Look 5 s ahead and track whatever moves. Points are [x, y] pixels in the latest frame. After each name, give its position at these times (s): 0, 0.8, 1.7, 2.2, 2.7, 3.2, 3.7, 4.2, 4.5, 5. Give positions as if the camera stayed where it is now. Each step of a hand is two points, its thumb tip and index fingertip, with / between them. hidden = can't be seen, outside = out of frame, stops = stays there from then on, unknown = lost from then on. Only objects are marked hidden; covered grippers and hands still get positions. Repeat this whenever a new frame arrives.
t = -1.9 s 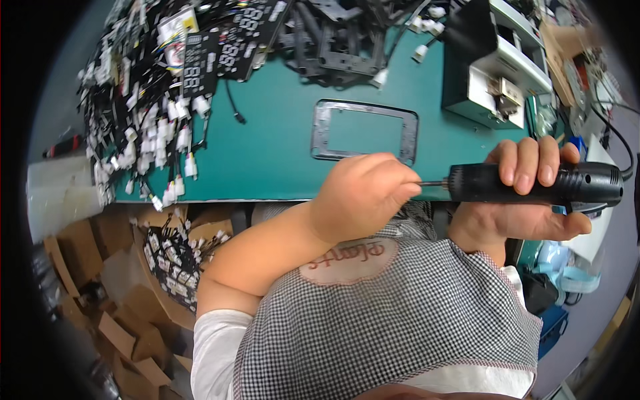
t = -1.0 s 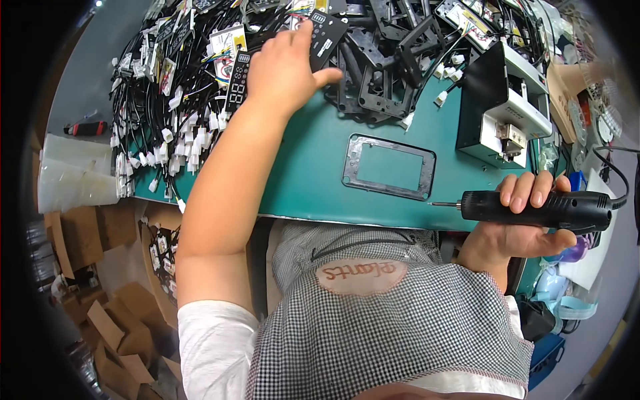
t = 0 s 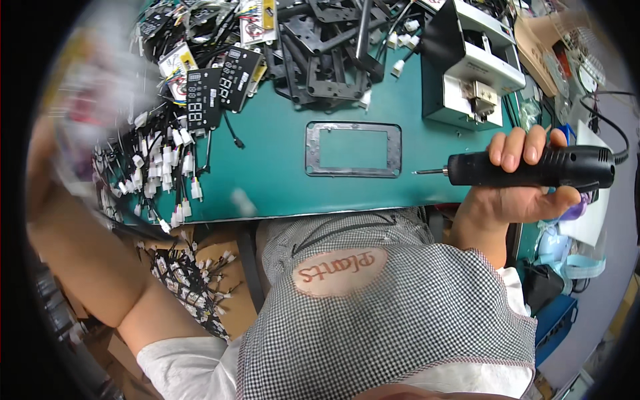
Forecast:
black electric screwdriver: [528, 168] [513, 158] [491, 121] [476, 106] [491, 102] [564, 135] [539, 159] [528, 174] [524, 178] [524, 180]
black plastic bezel frame: [353, 149] [353, 149] [363, 141] [363, 140] [369, 149] [395, 153] [398, 153] [392, 149] stops
wired display module: [103, 100] [356, 135] [362, 138] [361, 139] [367, 147] [394, 150] stops
left hand: [120, 122]/[149, 46] [343, 168]/[350, 138] [343, 163]/[356, 137] [347, 163]/[357, 137] [351, 170]/[366, 144] [372, 174]/[391, 149] [374, 172]/[391, 145] [412, 183]/[413, 177] [419, 186]/[422, 189] [417, 188]/[419, 189]
right hand: [576, 210]/[561, 130] [553, 207]/[533, 116] [519, 169]/[495, 86] [462, 134]/[452, 67] [512, 139]/[483, 72] [588, 170]/[572, 107] [580, 211]/[566, 130] [577, 224]/[564, 145] [576, 225]/[563, 152] [576, 225]/[562, 152]

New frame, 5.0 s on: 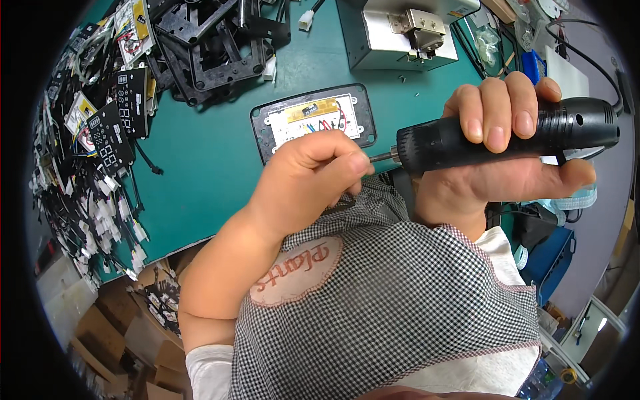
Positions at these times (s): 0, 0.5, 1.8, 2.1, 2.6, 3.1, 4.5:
black electric screwdriver: [506, 135] [479, 133] [505, 137] [508, 146] [507, 151] [501, 156] [544, 69]
left hand: [356, 163]/[361, 162] [306, 150]/[311, 124] [349, 161]/[352, 132] [352, 159]/[352, 158] [356, 158]/[357, 172] [328, 157]/[333, 131] [301, 154]/[303, 125]
right hand: [584, 195]/[562, 93] [497, 213]/[482, 84] [576, 218]/[560, 106] [579, 218]/[564, 117] [577, 219]/[565, 121] [554, 240]/[544, 117] [591, 134]/[558, 40]

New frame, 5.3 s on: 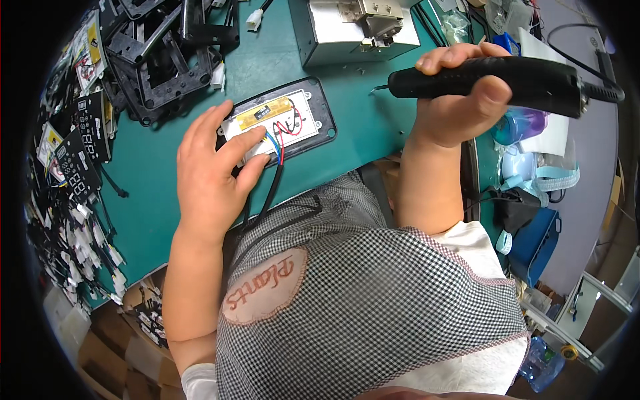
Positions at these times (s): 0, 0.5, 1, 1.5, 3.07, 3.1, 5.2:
black electric screwdriver: [488, 81] [476, 137] [406, 123] [291, 125] [476, 84] [474, 84] [453, 112]
black plastic bezel frame: [277, 122] [264, 128] [264, 128] [243, 133] hidden hidden hidden
wired display module: [273, 123] [261, 128] [261, 128] [251, 129] hidden hidden hidden
left hand: [257, 159]/[255, 131] [305, 158]/[308, 158] [242, 167]/[242, 152] [240, 162]/[231, 132] unknown
right hand: [503, 94]/[491, 44] [574, 222]/[555, 82] [540, 189]/[462, 28] [362, 222]/[249, 70] [547, 139]/[463, 36] [545, 136]/[459, 34] [554, 174]/[472, 25]

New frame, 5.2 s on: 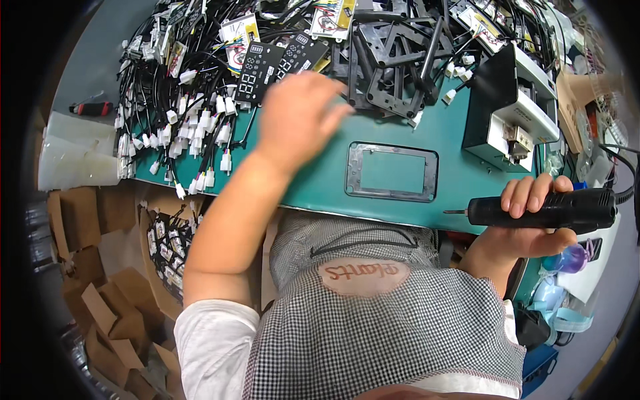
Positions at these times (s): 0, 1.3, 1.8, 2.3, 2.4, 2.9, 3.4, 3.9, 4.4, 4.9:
black electric screwdriver: [540, 210] [584, 214] [583, 195] [574, 193] [565, 193] [546, 187] [541, 189] [539, 189] [527, 170] [520, 177]
black plastic bezel frame: [392, 172] [392, 172] [392, 172] [392, 172] [392, 172] [392, 172] [392, 172] [402, 181] stops
wired display module: [258, 73] hidden hidden [250, 105] [369, 159] [391, 171] [397, 172] [411, 180] stops
right hand: [572, 252]/[562, 175] [601, 258]/[605, 195] [593, 214]/[592, 170] [597, 237]/[588, 164] [591, 249]/[584, 167] [574, 244]/[558, 154] [574, 243]/[559, 153] [562, 245]/[549, 155] [543, 211]/[522, 140] [508, 210]/[501, 140]

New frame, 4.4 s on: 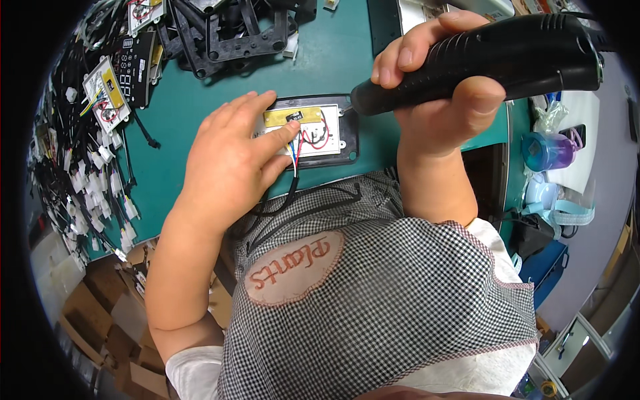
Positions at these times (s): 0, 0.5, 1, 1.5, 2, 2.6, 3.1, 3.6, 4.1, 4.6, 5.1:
black electric screwdriver: [480, 62] [471, 77] [582, 105] [575, 78] [516, 138] [502, 129] [580, 92] [579, 86] [533, 104] [368, 136] [320, 136]
black plastic bezel frame: [305, 131] [304, 133] [332, 113] [331, 112] [327, 110] [323, 112] [328, 112] [331, 111] [321, 113] [300, 116] [300, 112]
wired display module: [302, 131] [300, 132] [325, 112] [323, 112] [322, 112] [319, 113] [321, 114] [324, 112] [318, 113] [299, 114] [297, 112]
left hand: [275, 158]/[295, 125] [280, 161]/[294, 125] [299, 145]/[309, 108] [302, 146]/[309, 108] [302, 144]/[311, 107] [300, 144]/[313, 107] [296, 143]/[307, 108] [301, 145]/[308, 109] [282, 150]/[291, 104] [276, 147]/[277, 100] [282, 149]/[278, 100]
right hand: [531, 134]/[454, 14] [460, 153]/[410, 22] [616, 179]/[607, 86] [626, 140]/[589, 47] [537, 225]/[514, 92] [442, 183]/[432, 66] [616, 169]/[599, 69] [622, 148]/[593, 57] [593, 200]/[574, 56] [419, 247]/[319, 51] [393, 246]/[294, 60]

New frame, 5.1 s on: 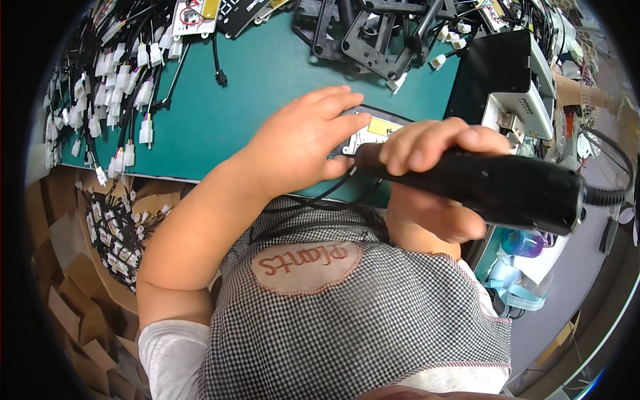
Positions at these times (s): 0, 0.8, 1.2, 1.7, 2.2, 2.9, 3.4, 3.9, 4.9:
black electric screwdriver: [470, 180] [501, 192] [515, 206] [511, 205] [483, 198] [494, 162] [548, 200] [555, 212] [542, 206]
black plastic bezel frame: [373, 135] [383, 142] [383, 142] [383, 142] [378, 138] [376, 135] [395, 153] hidden hidden
wired display module: [372, 134] [385, 141] [385, 141] [385, 141] [377, 137] [373, 133] [386, 151] hidden hidden
left hand: [341, 157]/[366, 116] [345, 160]/[364, 125] [362, 167]/[349, 166] [372, 188]/[368, 192] [336, 151]/[354, 122] [348, 157]/[363, 125] [353, 175]/[383, 128] unknown
right hand: [480, 259]/[478, 128] [532, 268]/[545, 159] [549, 283]/[572, 188] [556, 274]/[567, 184] [494, 272]/[512, 158] [490, 212]/[480, 106] [560, 257]/[568, 173] [572, 258]/[575, 188] [561, 249]/[560, 178]

